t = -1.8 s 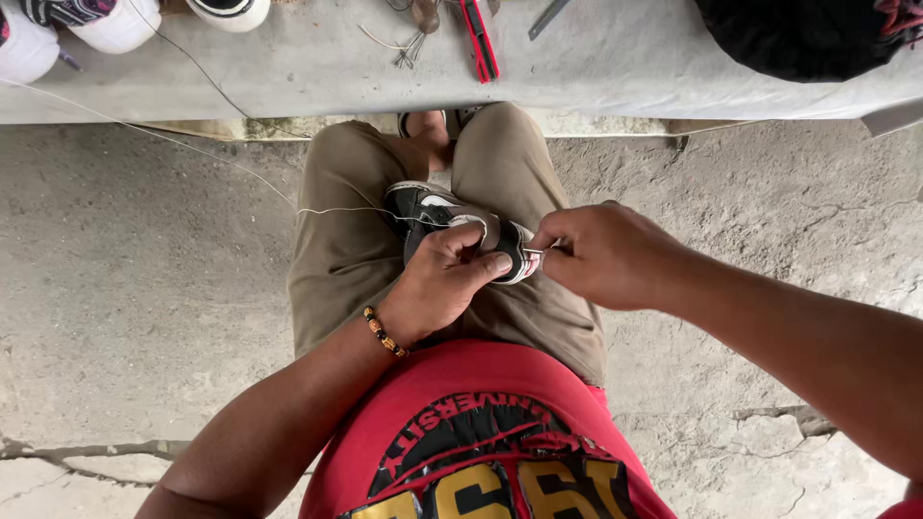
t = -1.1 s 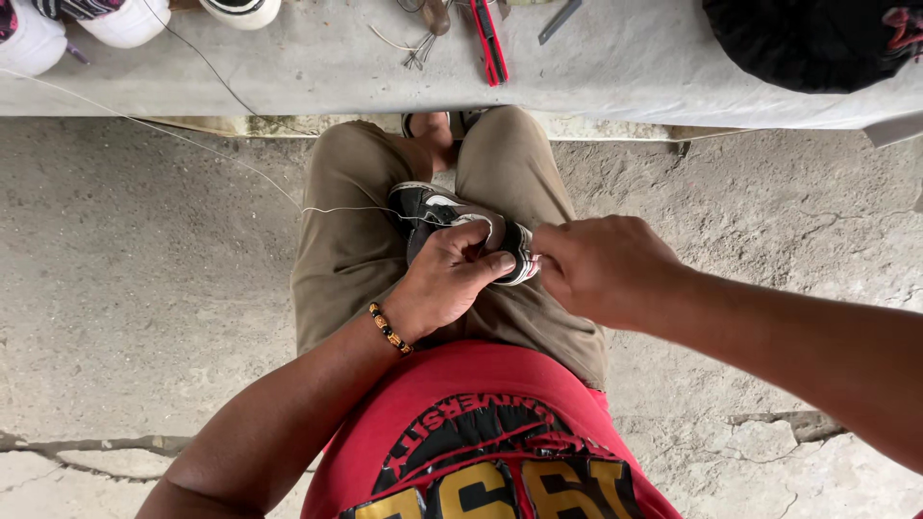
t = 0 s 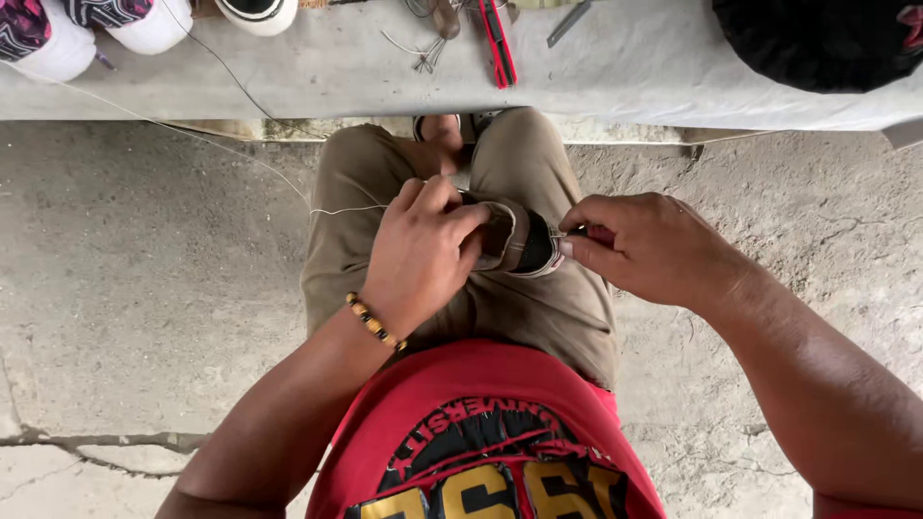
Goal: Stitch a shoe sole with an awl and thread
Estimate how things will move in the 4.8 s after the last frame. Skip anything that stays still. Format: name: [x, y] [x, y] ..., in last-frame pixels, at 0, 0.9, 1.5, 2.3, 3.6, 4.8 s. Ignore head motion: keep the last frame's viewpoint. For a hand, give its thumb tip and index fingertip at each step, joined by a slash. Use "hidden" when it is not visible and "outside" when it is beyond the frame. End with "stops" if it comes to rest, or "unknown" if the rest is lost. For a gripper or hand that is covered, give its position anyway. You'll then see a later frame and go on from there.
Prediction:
stitching awl with red and black handle: [588, 234] [574, 240] [575, 225] [563, 233] [588, 246] [601, 260]
long white thread: [353, 209] [363, 195] [376, 200] [370, 199] [429, 217] [382, 194]
left hand: [476, 227]/[481, 221] [494, 240]/[503, 234] [398, 240]/[407, 231] [497, 248]/[526, 233] [398, 219]/[413, 197] [519, 263]/[499, 257]
right hand: [569, 246]/[565, 226] [561, 245]/[582, 239] [556, 231]/[583, 226] [566, 240]/[574, 232] [543, 252]/[577, 235] [596, 269]/[575, 257]

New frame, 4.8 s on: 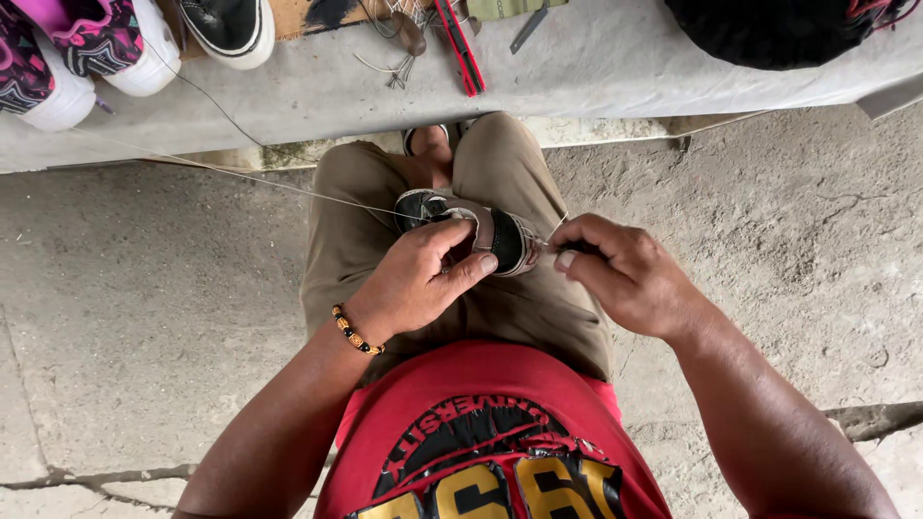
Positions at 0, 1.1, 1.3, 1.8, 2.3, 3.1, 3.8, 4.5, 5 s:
long white thread: [361, 205] [363, 205] [364, 204] [360, 204] [362, 207] [361, 206] [360, 211] [407, 223] [404, 222]
left hand: [494, 257]/[477, 254] [497, 255]/[474, 257] [497, 253]/[474, 258] [503, 254]/[469, 262] [499, 261]/[448, 267] [505, 253]/[474, 252] [506, 244]/[486, 241] [440, 230]/[406, 251] [436, 229]/[411, 234]
right hand: [569, 256]/[550, 248] [565, 251]/[556, 233] [567, 252]/[560, 236] [570, 252]/[560, 239] [555, 235]/[548, 217] [575, 254]/[552, 242] [573, 219]/[543, 203] [511, 244]/[562, 231] [522, 241]/[553, 230]

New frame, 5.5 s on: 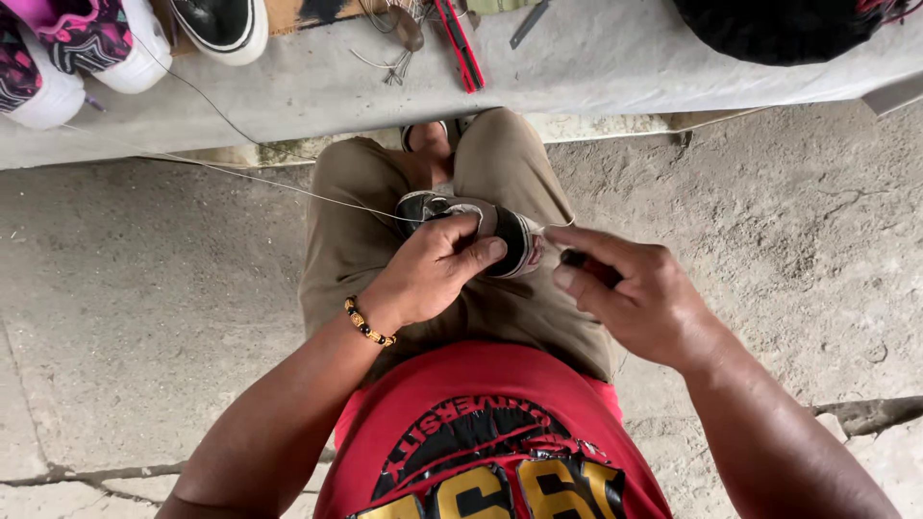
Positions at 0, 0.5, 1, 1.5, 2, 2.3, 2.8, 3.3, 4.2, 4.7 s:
black sneaker with white sole: [476, 231] [476, 232] [474, 233] [461, 229] [456, 231] [452, 230] [467, 224] [480, 226] [483, 219] [467, 228]
stitching awl with red and black handle: [580, 261] [576, 266] [570, 267] [535, 255] [526, 260] [538, 244] [561, 214] [555, 226] [630, 204] [566, 226]
long white thread: [361, 208] [362, 207] [362, 207] [362, 207] [362, 207] [362, 207] [400, 211] [356, 207] [358, 203] [400, 218]
left hand: [503, 238]/[482, 258] [500, 239]/[485, 257] [508, 245]/[484, 266] [504, 247]/[480, 270] [501, 247]/[481, 266] [499, 244]/[479, 265] [399, 218]/[403, 208] [472, 227]/[493, 224] [488, 228]/[499, 217] [371, 221]/[384, 203]
right hand: [561, 280]/[553, 234] [562, 266]/[538, 236] [569, 265]/[551, 253] [535, 263]/[548, 268] [527, 269]/[530, 269] [526, 264]/[536, 258] [559, 222]/[580, 215] [543, 236]/[563, 217] [630, 198]/[615, 212] [519, 234]/[555, 220]

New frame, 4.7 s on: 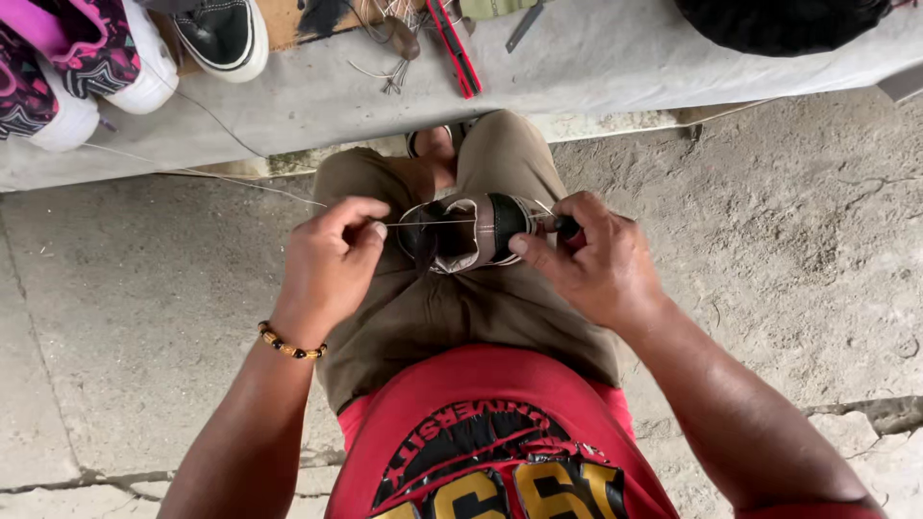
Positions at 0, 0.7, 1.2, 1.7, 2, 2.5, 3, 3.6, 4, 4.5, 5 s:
stitching awl with red and black handle: [567, 228] [577, 229] [568, 223] [606, 233] [693, 259] [638, 261] [571, 231] [573, 229] [626, 220] [579, 265] [579, 264]
long white thread: [404, 223] [362, 195] [362, 203] [362, 206] [365, 220] [367, 209] [374, 210] [414, 234] [373, 212] [364, 217] [364, 217]
left hand: [373, 229]/[385, 210] [479, 258]/[458, 246] [489, 259]/[472, 237] [498, 262]/[474, 245] [505, 256]/[490, 240] [509, 253]/[477, 247] [470, 248]/[432, 254] [434, 233]/[406, 254] [498, 236]/[478, 261] [499, 228]/[485, 248] [500, 231]/[485, 252]
right hand: [519, 237]/[556, 222] [569, 232]/[561, 213] [558, 226]/[552, 208] [600, 246]/[573, 236] [703, 235]/[736, 126] [639, 225]/[632, 266] [507, 242]/[559, 229] [520, 234]/[554, 223] [618, 224]/[601, 205] [561, 264]/[541, 234] [566, 258]/[545, 237]

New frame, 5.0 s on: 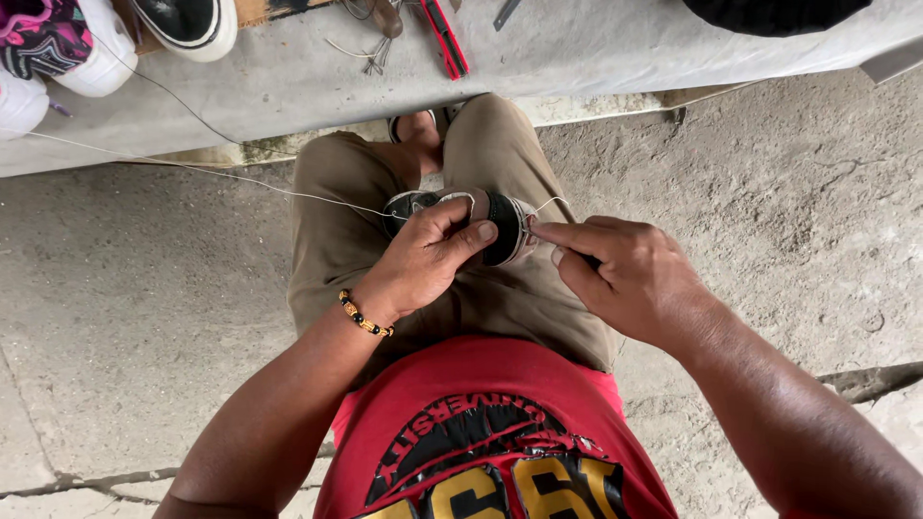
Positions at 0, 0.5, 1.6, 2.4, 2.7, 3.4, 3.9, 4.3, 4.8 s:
black sneaker with white sole: [467, 226] [458, 227] [438, 221] [449, 211] [461, 208] [464, 217] [461, 215] [465, 217] [452, 221]
stitching awl with red and black handle: [574, 252] [553, 249] hidden [528, 188] [547, 189] [540, 209] [589, 203] [623, 193] [561, 215]
long white thread: [353, 205] [353, 205] [353, 205] [353, 205] [333, 197] [345, 221] [347, 218] [342, 203] [397, 211]
left hand: [492, 220]/[477, 242] [501, 230]/[484, 257] [492, 232]/[473, 251] [487, 192]/[481, 224] [422, 210]/[420, 193] [474, 226]/[490, 219] [469, 224]/[486, 212] [477, 224]/[493, 206] [368, 213]/[380, 198]
right hand: [560, 247]/[539, 226] [558, 250]/[546, 247] [516, 245]/[516, 245] [528, 194]/[519, 186] [541, 198]/[561, 190] [531, 221]/[552, 203] [529, 222]/[600, 210] [625, 197]/[610, 214] [511, 229]/[551, 206]

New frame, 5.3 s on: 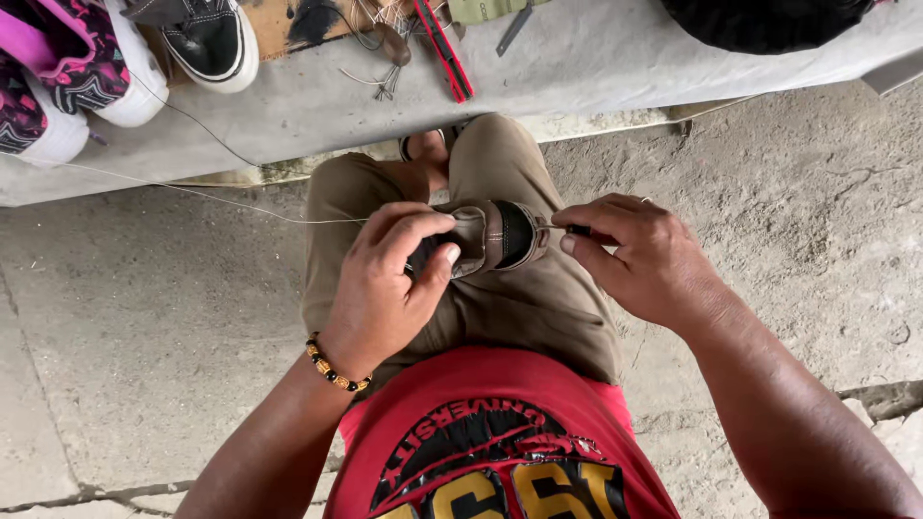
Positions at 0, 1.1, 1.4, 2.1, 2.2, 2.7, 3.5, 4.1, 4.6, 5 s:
stitching awl with red and black handle: [577, 231] [596, 224] [622, 248] [575, 225] [571, 225] [627, 215] [588, 259] [568, 246] hidden hidden
long white thread: [353, 221] [355, 233] [361, 229] [409, 242] [407, 244] [362, 238] stops
left hand: [450, 247]/[454, 220] [507, 247]/[492, 234] [517, 249]/[488, 240] [443, 244]/[404, 273] [434, 245]/[396, 279] [508, 247]/[484, 265] [505, 224]/[489, 247] [512, 228]/[491, 254] [510, 232]/[488, 256] [504, 237]/[483, 259]
right hand: [566, 235]/[556, 217] [581, 222]/[554, 178] [626, 212]/[618, 252] [517, 236]/[566, 229] [514, 235]/[564, 230] [624, 207]/[606, 196] [568, 253]/[549, 223] [579, 246]/[555, 231] [556, 246]/[566, 244] [547, 249]/[547, 239]

